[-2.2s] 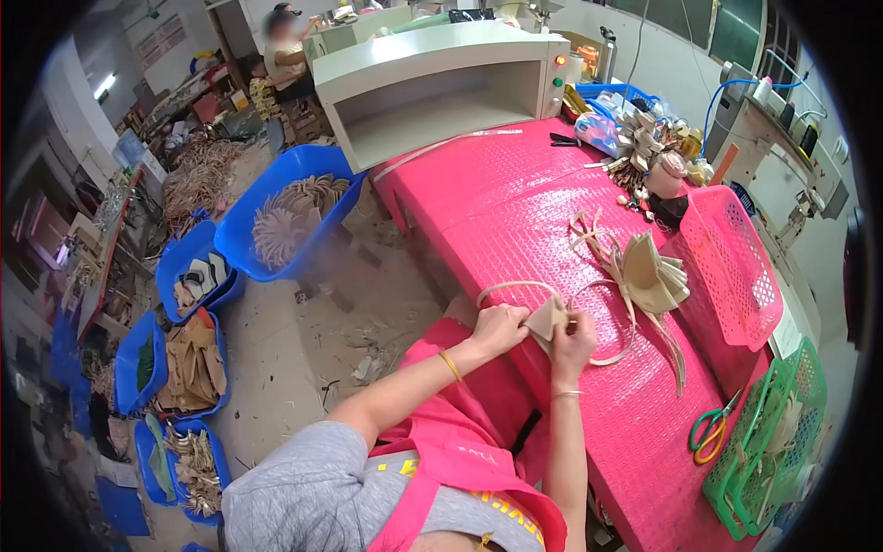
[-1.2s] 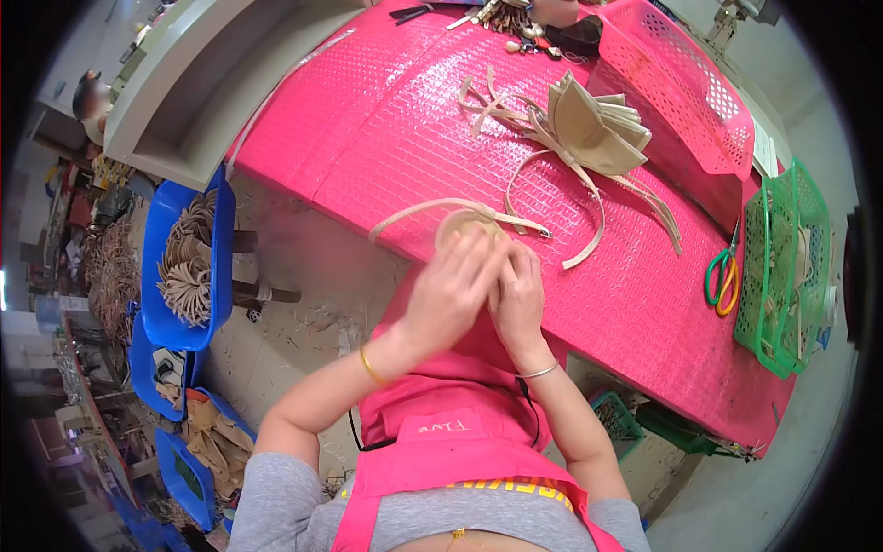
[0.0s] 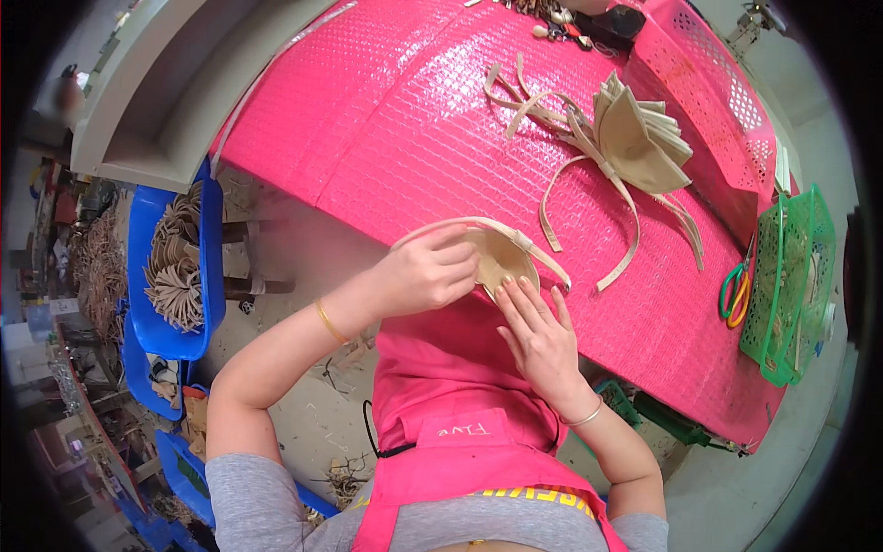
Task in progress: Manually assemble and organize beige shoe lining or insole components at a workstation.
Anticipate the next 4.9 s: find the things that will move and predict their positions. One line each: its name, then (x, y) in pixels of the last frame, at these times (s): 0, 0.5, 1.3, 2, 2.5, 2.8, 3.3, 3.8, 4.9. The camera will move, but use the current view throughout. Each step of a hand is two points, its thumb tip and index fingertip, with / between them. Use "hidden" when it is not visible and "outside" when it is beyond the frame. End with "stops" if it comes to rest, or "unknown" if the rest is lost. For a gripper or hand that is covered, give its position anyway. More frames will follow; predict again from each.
beige heel piece with buckle strap: (499, 259) (502, 266) (512, 243) (544, 202) (507, 182) (509, 181) (509, 179) (486, 166) (461, 175)
left hand: (457, 281)/(468, 267) (527, 240)/(516, 217) (485, 224)/(484, 211) (487, 174)/(491, 173) (442, 144)/(428, 125) (450, 138)/(445, 120) (448, 152)/(465, 139) (434, 149)/(456, 143) (445, 178)/(447, 180)
right hand: (506, 331)/(504, 289) (526, 301)/(508, 280) (546, 232)/(529, 232) (571, 194)/(577, 190) (557, 316)/(551, 298) (600, 326)/(613, 316) (471, 206)/(456, 195) (454, 169)/(444, 183) (455, 188)/(445, 188)

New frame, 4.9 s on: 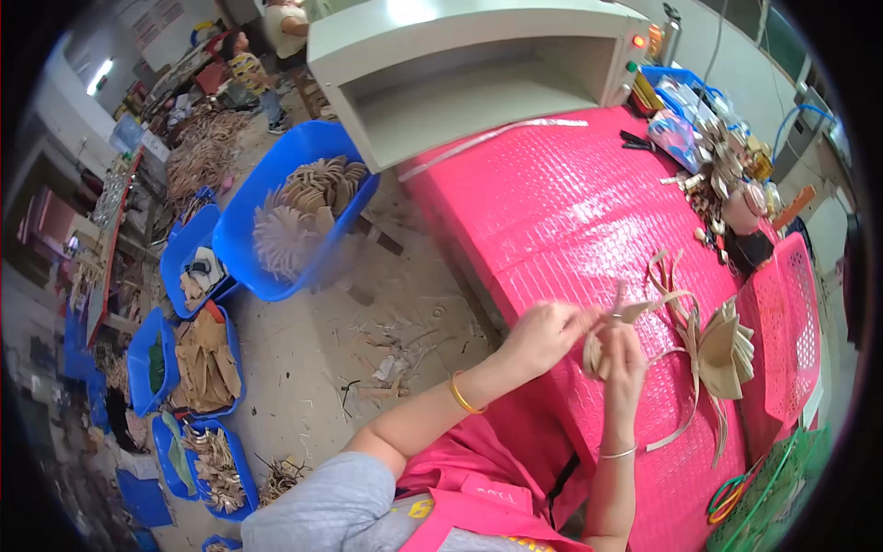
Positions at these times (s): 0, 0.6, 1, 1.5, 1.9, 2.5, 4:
beige heel piece with buckle strap: (617, 327) (632, 331) (629, 334) (635, 340) (617, 326) (603, 320) (582, 247)
beige heel piece with buckle strap: (717, 359) (717, 359) (717, 359) (717, 359) (717, 359) (717, 359) (650, 356)
left hand: (608, 324)/(603, 324) (617, 342)/(623, 358) (614, 339)/(622, 352) (610, 350)/(612, 365) (585, 336)/(594, 324) (582, 342)/(585, 335) (634, 325)/(639, 306)
right hand: (609, 334)/(601, 330) (607, 385)/(610, 371) (601, 396)/(606, 380) (629, 346)/(622, 345) (618, 350)/(608, 342) (600, 330)/(596, 339) (606, 479)/(618, 457)

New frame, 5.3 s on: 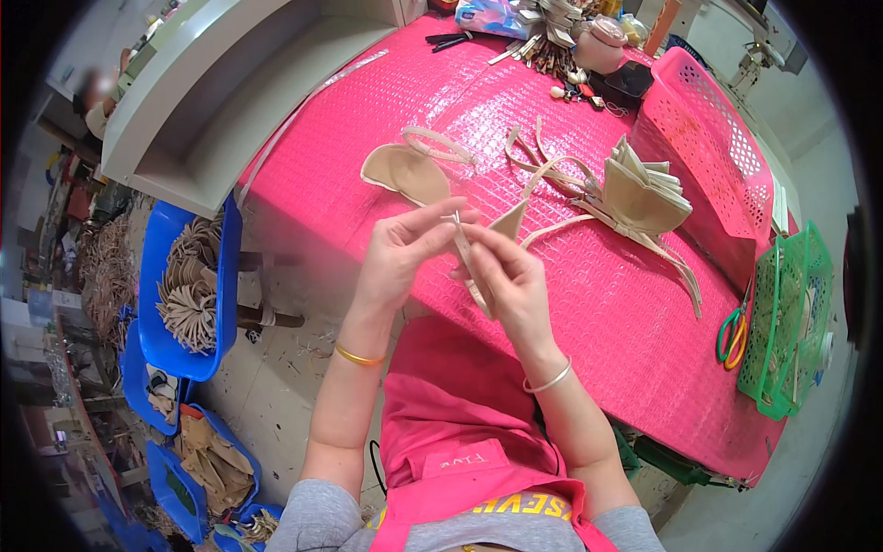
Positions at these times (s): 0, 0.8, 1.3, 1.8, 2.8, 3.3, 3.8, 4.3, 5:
beige heel piece with buckle strap: (505, 232) (497, 243) (503, 248) (504, 245) (494, 251) (481, 258) (479, 258) (488, 264) (408, 162)
left hand: (452, 225)/(462, 200) (486, 257)/(512, 258) (479, 258)/(500, 265) (490, 271)/(508, 279) (466, 268)/(468, 250) (466, 280)/(472, 269) (459, 283)/(462, 276) (467, 285)/(464, 272) (372, 165)/(381, 157)
right hand: (472, 247)/(466, 235) (511, 298)/(503, 287) (511, 325)/(503, 318) (515, 290)/(517, 275) (499, 256)/(492, 263) (483, 261)/(486, 274) (478, 274)/(477, 253) (506, 227)/(508, 212) (435, 164)/(452, 162)

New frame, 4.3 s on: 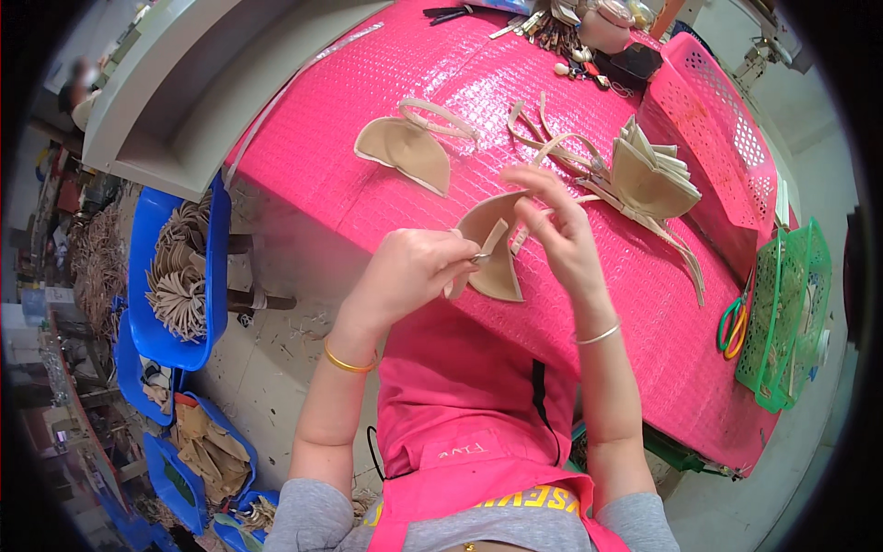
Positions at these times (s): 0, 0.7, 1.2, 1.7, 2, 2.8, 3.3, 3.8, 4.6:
beige heel piece with buckle strap: (406, 152) (393, 150) (368, 81) stops
beige heel piece with buckle strap: (494, 246) (404, 139) (371, 73) stops
beige heel piece with buckle strap: (650, 184) (650, 184) (655, 200) (551, 220) (557, 245) (531, 222) (533, 214) (518, 235) (520, 227)
left hand: (468, 267)/(466, 254) (367, 141)/(376, 132) (549, 199)/(558, 213) (490, 186)/(469, 157) (482, 192)/(478, 169) (469, 222)/(478, 203) (488, 223)/(499, 203) (489, 236)/(499, 226) (491, 238)/(510, 236)
right hand: (512, 207)/(514, 191) (433, 140)/(450, 138) (641, 241)/(645, 238) (572, 379)/(571, 357) (581, 344)/(581, 332) (480, 237)/(478, 234) (493, 230)/(486, 227) (515, 248)/(511, 227) (521, 306)/(512, 290)

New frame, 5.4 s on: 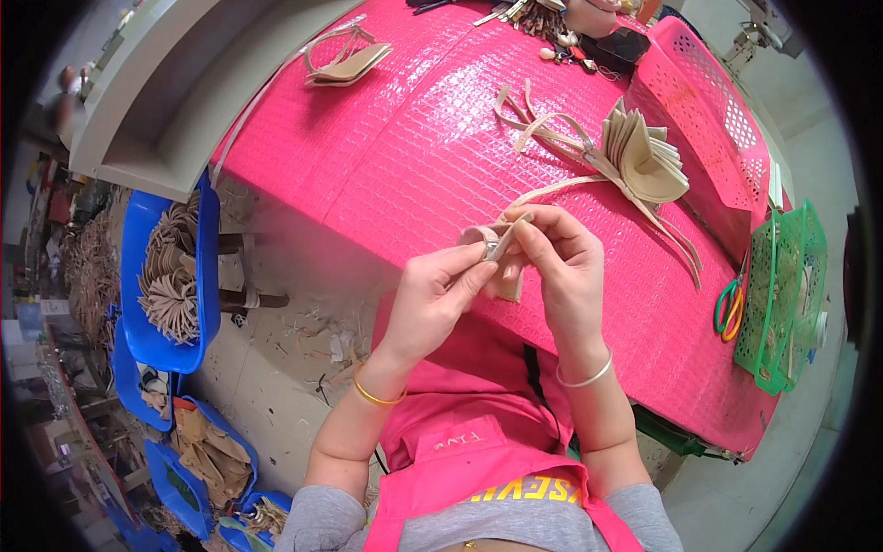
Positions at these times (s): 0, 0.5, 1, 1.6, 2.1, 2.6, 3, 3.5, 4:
beige heel piece with buckle strap: (349, 72) (349, 72) (349, 72) (349, 72) (349, 72) (353, 94) (373, 93) (363, 80) (363, 80)
beige heel piece with buckle strap: (352, 63) (352, 63) (352, 63) (352, 63) (352, 63) (353, 89) (374, 90) (362, 74) (362, 74)
beige heel piece with buckle strap: (506, 255) (484, 238) (463, 273) (461, 282) (469, 176) (360, 83) (377, 87) (361, 69) (361, 69)
beige heel piece with buckle strap: (650, 166) (650, 166) (650, 166) (650, 166) (650, 166) (650, 166) (650, 166) (645, 196) (634, 189)
left hand: (487, 268)/(496, 253) (460, 255)/(468, 226) (451, 256)/(446, 232) (463, 265)/(465, 250) (314, 174)/(328, 161) (310, 76)/(325, 94) (368, 112)/(335, 85) (467, 177)/(471, 151) (597, 187)/(590, 187)
right hand: (524, 229)/(512, 214) (485, 254)/(497, 269) (467, 240)/(472, 255) (487, 211)/(478, 224) (523, 139)/(511, 132) (381, 71)/(386, 59) (425, 109)/(423, 90) (634, 220)/(639, 218) (615, 222)/(621, 211)

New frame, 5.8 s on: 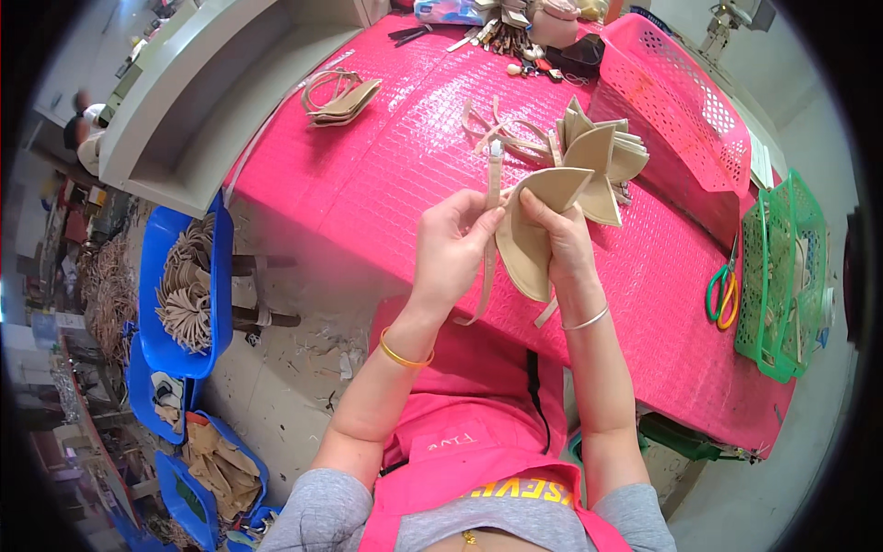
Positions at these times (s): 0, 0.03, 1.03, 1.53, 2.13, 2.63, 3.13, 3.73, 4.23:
beige heel piece with buckle strap: (535, 228) (532, 226) (486, 219) (455, 187) (437, 196) (439, 191) (420, 187) (422, 211) (428, 203)
left hand: (501, 213)/(504, 207) (499, 212)/(502, 208) (447, 192)/(455, 195) (410, 164)/(417, 159) (399, 192)/(409, 186) (398, 198)/(404, 184) (387, 203)/(391, 186) (436, 228)/(445, 219) (425, 221)/(443, 220)
right hand: (525, 195)/(524, 187) (526, 192)/(523, 184) (488, 260)/(483, 245) (572, 302)/(571, 296) (417, 204)/(415, 207) (422, 204)/(419, 206) (402, 214)/(399, 208) (450, 216)/(448, 184) (464, 285)/(447, 269)

